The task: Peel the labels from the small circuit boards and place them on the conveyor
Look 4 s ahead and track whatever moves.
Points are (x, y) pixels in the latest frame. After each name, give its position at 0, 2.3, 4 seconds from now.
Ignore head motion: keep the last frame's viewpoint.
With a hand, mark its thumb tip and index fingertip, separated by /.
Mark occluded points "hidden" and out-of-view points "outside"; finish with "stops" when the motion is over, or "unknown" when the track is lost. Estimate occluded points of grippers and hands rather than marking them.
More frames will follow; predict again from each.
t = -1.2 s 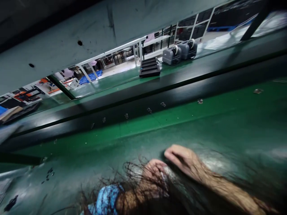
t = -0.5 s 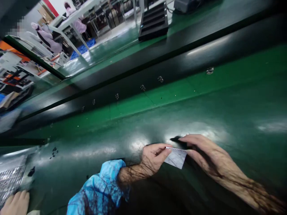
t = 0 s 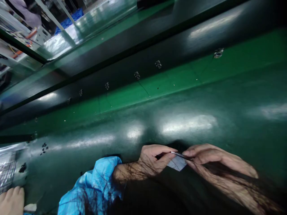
black tweezers: (211, 164) outside outside
right hand: (201, 161)/(196, 167) (270, 117)/(254, 118) (278, 134)/outside

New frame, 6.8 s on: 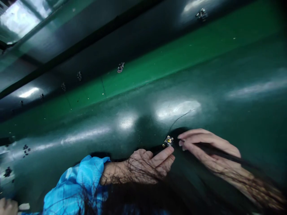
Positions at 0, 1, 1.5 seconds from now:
white label sheet: hidden (143, 144) (145, 136)
right hand: (186, 143)/(185, 145) (134, 31)/(142, 43) (149, 140)/(144, 133)

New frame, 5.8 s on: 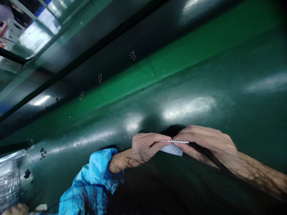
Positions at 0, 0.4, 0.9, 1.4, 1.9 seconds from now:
black tweezers: (209, 155) (208, 155) (212, 158) (216, 145) (216, 154)
right hand: (176, 141)/(172, 142) (176, 141)/(173, 142) (176, 141)/(176, 146) (176, 134)/(175, 140) (177, 139)/(176, 142)

